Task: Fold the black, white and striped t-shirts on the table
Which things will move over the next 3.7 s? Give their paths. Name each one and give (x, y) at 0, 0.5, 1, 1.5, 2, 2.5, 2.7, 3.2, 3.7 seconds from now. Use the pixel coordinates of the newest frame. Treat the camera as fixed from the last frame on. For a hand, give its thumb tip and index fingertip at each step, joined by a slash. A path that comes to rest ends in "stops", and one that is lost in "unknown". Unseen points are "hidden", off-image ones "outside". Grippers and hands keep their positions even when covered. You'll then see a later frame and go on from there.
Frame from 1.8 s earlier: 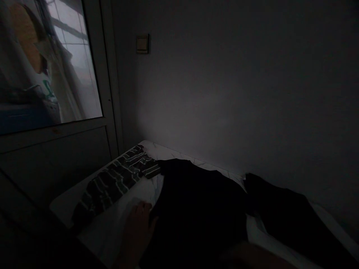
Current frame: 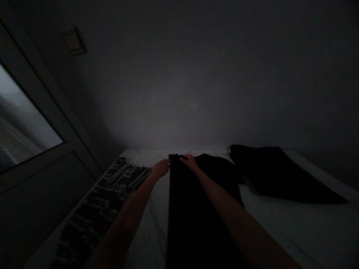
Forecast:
black t-shirt: (203, 205) (203, 196) (203, 197) (202, 202) (212, 212) (213, 217) (213, 220) (212, 215) (216, 225)
left hand: (169, 166)/(172, 166) (174, 154)/(175, 153) (175, 155)/(178, 155) (180, 166)/(178, 166) (195, 200)/(197, 192) outside outside/(185, 262) outside (215, 215)/(216, 213)
right hand: (180, 158)/(181, 158) (187, 159)/(184, 157) (191, 159)/(188, 158) (186, 159)/(186, 161) (192, 178)/(188, 171) outside/(188, 266) outside/(186, 264) outside (254, 235)/(253, 219)

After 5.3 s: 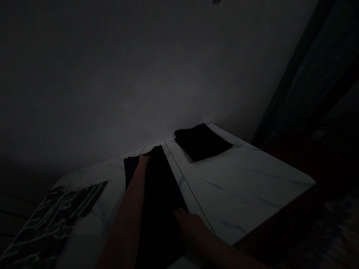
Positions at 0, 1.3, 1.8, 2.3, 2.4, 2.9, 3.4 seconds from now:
black t-shirt: (155, 200) (138, 217) (121, 243) hidden hidden (148, 235) (154, 228)
right hand: (183, 227)/(172, 218) (202, 248)/(185, 235) (191, 222)/(183, 224) (209, 234)/(196, 231) (189, 198)/(183, 197) (177, 176)/(177, 174) (177, 186)/(179, 176)

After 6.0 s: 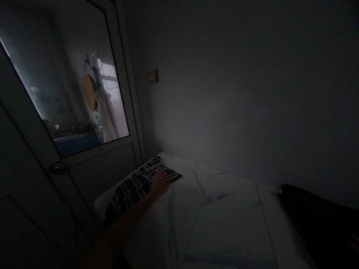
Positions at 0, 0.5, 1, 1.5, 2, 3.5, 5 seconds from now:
striped t-shirt: (137, 187) (144, 195) (220, 251) (253, 222) (251, 199) (267, 204) (277, 201)
left hand: (169, 183)/(170, 176) (171, 195)/(174, 189) (248, 233)/(248, 218) (231, 197)/(235, 191) (179, 163)/(180, 161) (229, 195)/(235, 194) (219, 182)/(221, 183)

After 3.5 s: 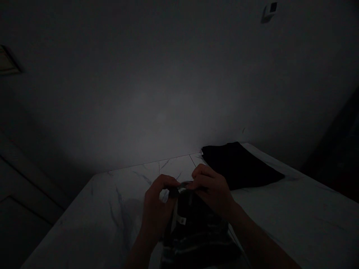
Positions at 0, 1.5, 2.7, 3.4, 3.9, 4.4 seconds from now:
striped t-shirt: (196, 232) (199, 208) (191, 224) (143, 130) (138, 168) hidden
left hand: (174, 192)/(178, 188) (163, 182)/(166, 181) (159, 181)/(161, 182) (91, 88)/(87, 88) (78, 131)/(80, 130) (14, 162)/(38, 154)
right hand: (191, 183)/(190, 192) (220, 149)/(219, 145) (189, 183)/(186, 178) (203, 86)/(194, 82) (221, 122)/(212, 125) (262, 128)/(250, 141)

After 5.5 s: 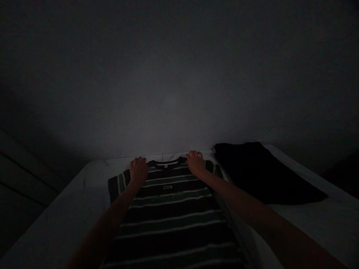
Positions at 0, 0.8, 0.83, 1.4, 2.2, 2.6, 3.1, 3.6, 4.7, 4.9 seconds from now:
striped t-shirt: (170, 215) (164, 224) (165, 225) (165, 221) (169, 222) (169, 222) (169, 219) (167, 222) (168, 233) (170, 237)
left hand: (147, 166)/(146, 161) (126, 185)/(119, 180) (126, 185)/(118, 180) (129, 174)/(124, 170) (153, 183)/(149, 173) (153, 182)/(149, 173) (162, 182)/(165, 169) (198, 201)/(201, 187) outside outside
right hand: (186, 160)/(185, 157) (166, 184)/(168, 174) (166, 184)/(168, 174) (166, 183)/(168, 173) (178, 176)/(179, 166) (186, 173)/(188, 162) (215, 175)/(214, 166) (223, 173)/(218, 166) outside outside

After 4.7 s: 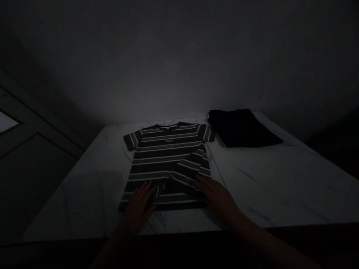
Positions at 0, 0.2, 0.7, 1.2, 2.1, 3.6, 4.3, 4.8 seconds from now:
left hand: (152, 204)/(156, 187) (153, 207)/(149, 188) (138, 206)/(146, 193) (114, 217)/(124, 206) (222, 237)/(227, 209) (219, 245)/(233, 221) (190, 169)/(194, 159) (159, 173)/(159, 160)
right hand: (207, 193)/(193, 183) (196, 188)/(187, 184) (231, 198)/(224, 192) (230, 203)/(224, 206) (227, 204)/(214, 193) (147, 188)/(138, 184) (189, 184)/(191, 167) (187, 178)/(189, 160)

